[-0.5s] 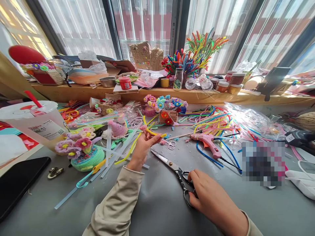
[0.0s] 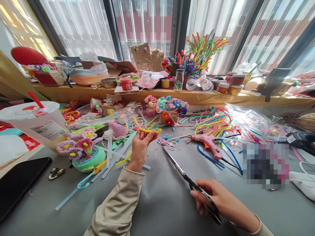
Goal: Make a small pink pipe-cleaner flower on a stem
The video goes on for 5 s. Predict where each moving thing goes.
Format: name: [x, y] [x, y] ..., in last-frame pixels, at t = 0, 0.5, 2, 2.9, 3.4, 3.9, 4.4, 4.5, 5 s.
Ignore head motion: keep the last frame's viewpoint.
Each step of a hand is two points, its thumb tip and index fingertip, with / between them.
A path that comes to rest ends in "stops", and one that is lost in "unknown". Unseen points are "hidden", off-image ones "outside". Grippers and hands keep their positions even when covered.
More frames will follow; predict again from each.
large black-handled scissors: [188, 180] [190, 177] [182, 174] [177, 169] [182, 175] [182, 179] [181, 177] stops
yellow pipe cleaner: [144, 130] [150, 130] [157, 136] [155, 133] [156, 131] [156, 133] [157, 133] [157, 133] [159, 137]
small pink pipe-cleaner flower: [136, 128] [141, 128] [153, 132] [149, 131] [150, 129] [149, 130] [151, 130] [151, 131] [154, 132]
left hand: [155, 133]/[151, 131] [159, 135]/[147, 139] [167, 143]/[154, 142] [165, 140]/[153, 142] [165, 141]/[152, 142] [165, 140]/[152, 142] [166, 142]/[153, 143] [166, 143]/[154, 143] [168, 145]/[155, 144]
right hand: [192, 193]/[198, 202] [195, 200]/[188, 199] [183, 189]/[186, 198] [195, 190]/[173, 184] [203, 211]/[179, 195] [196, 224]/[179, 194] [186, 202]/[179, 197] [184, 199]/[182, 199] [188, 188]/[186, 200]

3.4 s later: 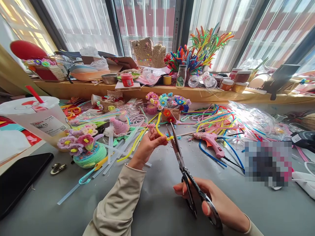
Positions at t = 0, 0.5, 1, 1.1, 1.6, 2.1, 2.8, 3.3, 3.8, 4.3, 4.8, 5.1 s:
large black-handled scissors: [185, 173] [185, 177] [184, 175] [184, 175] [184, 173] [184, 175] [186, 173] [204, 179] [215, 178] [212, 171] [180, 170] [166, 165]
yellow pipe cleaner: [157, 128] [157, 130] [159, 130] [159, 131] [160, 135] [160, 134] [159, 135] [147, 134] [137, 134] stops
small pink pipe-cleaner flower: [152, 127] [151, 127] [153, 127] [153, 128] [155, 129] [155, 130] [154, 129] [144, 126] [190, 144] [177, 133] [142, 118] [145, 121]
left hand: [167, 138]/[153, 139] [167, 137]/[154, 139] [168, 140]/[155, 140] [168, 140]/[156, 140] [170, 142]/[157, 142] [169, 142]/[156, 142] [169, 141]/[158, 142] [151, 133]/[147, 135] [188, 157]/[187, 152] [181, 146]/[177, 144] [161, 125]/[148, 128] [164, 129]/[152, 131]
right hand: [206, 210]/[181, 193] [199, 223]/[181, 192] [189, 200]/[181, 195] [186, 198]/[184, 197] [190, 186]/[188, 198] [189, 196]/[187, 200] [182, 184]/[192, 199] [203, 196]/[222, 203] [216, 191]/[228, 197] [213, 184]/[224, 187] [181, 181]/[189, 183] [167, 176]/[172, 176]

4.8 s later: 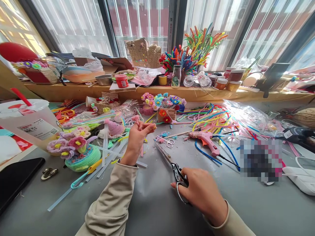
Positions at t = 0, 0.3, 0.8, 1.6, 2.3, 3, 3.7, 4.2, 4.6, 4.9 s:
large black-handled scissors: [175, 170] [161, 166] [161, 169] stops
small pink pipe-cleaner flower: [136, 119] [139, 122] [146, 126] [146, 128] [148, 126] [147, 129] [148, 130] [164, 130] [166, 132] [166, 132]
left hand: [155, 126]/[143, 129] [158, 130]/[146, 132] [163, 134]/[150, 136] [163, 134]/[151, 137] [164, 136]/[151, 136] [163, 138]/[151, 141] [164, 136]/[152, 140] [161, 135]/[164, 134] stops
right hand: [177, 181]/[184, 183] [162, 177]/[168, 177] [165, 136]/[162, 133] [165, 138]/[162, 138] [166, 137]/[164, 140] [166, 136]/[164, 140] [168, 135]/[166, 137] [175, 130]/[174, 131] stops

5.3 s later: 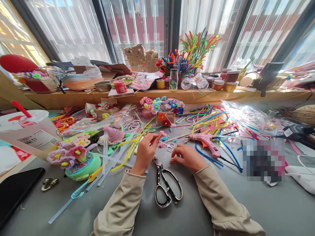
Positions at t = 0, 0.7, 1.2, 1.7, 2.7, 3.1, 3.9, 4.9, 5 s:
small pink pipe-cleaner flower: [163, 134] [164, 136] [164, 136] [168, 140] [172, 144] stops
pink hot glue gun: [205, 139] [204, 139] [202, 137] [201, 133] [194, 137] [194, 137] [197, 135] stops
left hand: [160, 138]/[161, 138] [162, 140]/[163, 140] [162, 140]/[163, 140] [166, 143]/[166, 142] [171, 150]/[173, 149] [171, 149]/[173, 149] [171, 148]/[172, 148] stops
right hand: [170, 159]/[173, 160] [200, 143]/[214, 143] [200, 141]/[208, 145] [201, 140]/[203, 140] [195, 146]/[197, 143] [196, 146]/[198, 143] [197, 145]/[202, 138] [198, 145]/[203, 136] [198, 145]/[204, 135]

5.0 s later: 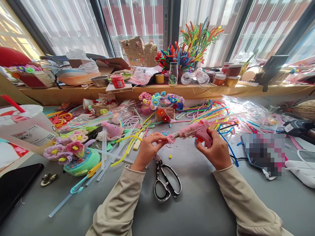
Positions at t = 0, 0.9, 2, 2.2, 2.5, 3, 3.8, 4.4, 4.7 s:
small pink pipe-cleaner flower: [171, 139] [171, 139] [171, 138] [171, 138] [170, 138] [170, 137] [140, 122] [135, 120] [135, 119]
pink hot glue gun: [198, 130] [199, 129] [200, 129] [200, 129] [201, 128] [202, 128] [204, 129] [206, 129] [207, 130]
left hand: [169, 142]/[170, 141] [169, 142]/[171, 141] [168, 141]/[170, 141] [168, 141]/[170, 140] [168, 141]/[169, 140] [167, 140]/[168, 139] [143, 128]/[143, 126] [139, 126]/[139, 123] [139, 126]/[139, 123]
right hand: [198, 140]/[204, 130] [199, 140]/[204, 130] [199, 139]/[206, 130] [199, 139]/[206, 130] [199, 139]/[206, 129] [199, 138]/[208, 129] [199, 137]/[208, 133] [210, 140]/[207, 134] [214, 145]/[209, 136]

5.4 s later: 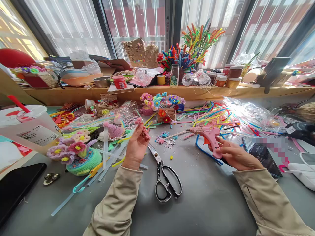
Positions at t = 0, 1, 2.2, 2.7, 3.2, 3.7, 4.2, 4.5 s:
small pink pipe-cleaner flower: [139, 121] [140, 122] [163, 134] [165, 137] [167, 140] stops
pink hot glue gun: [208, 134] [204, 140] [207, 142] stops
tiny yellow pipe-cleaner ball: [171, 157] [171, 157] hidden hidden [173, 137] [173, 139] hidden hidden
left hand: [143, 127]/[142, 125] [144, 128]/[144, 125] [164, 138]/[164, 136] [164, 139]/[166, 137] [166, 141]/[168, 140] [166, 143]/[168, 140] stops
right hand: [216, 151]/[211, 137] [209, 146]/[209, 138] [171, 153]/[171, 152] [175, 143]/[175, 141] [176, 139]/[176, 137] [175, 140]/[175, 139] [174, 142]/[172, 141] [174, 142]/[171, 141]

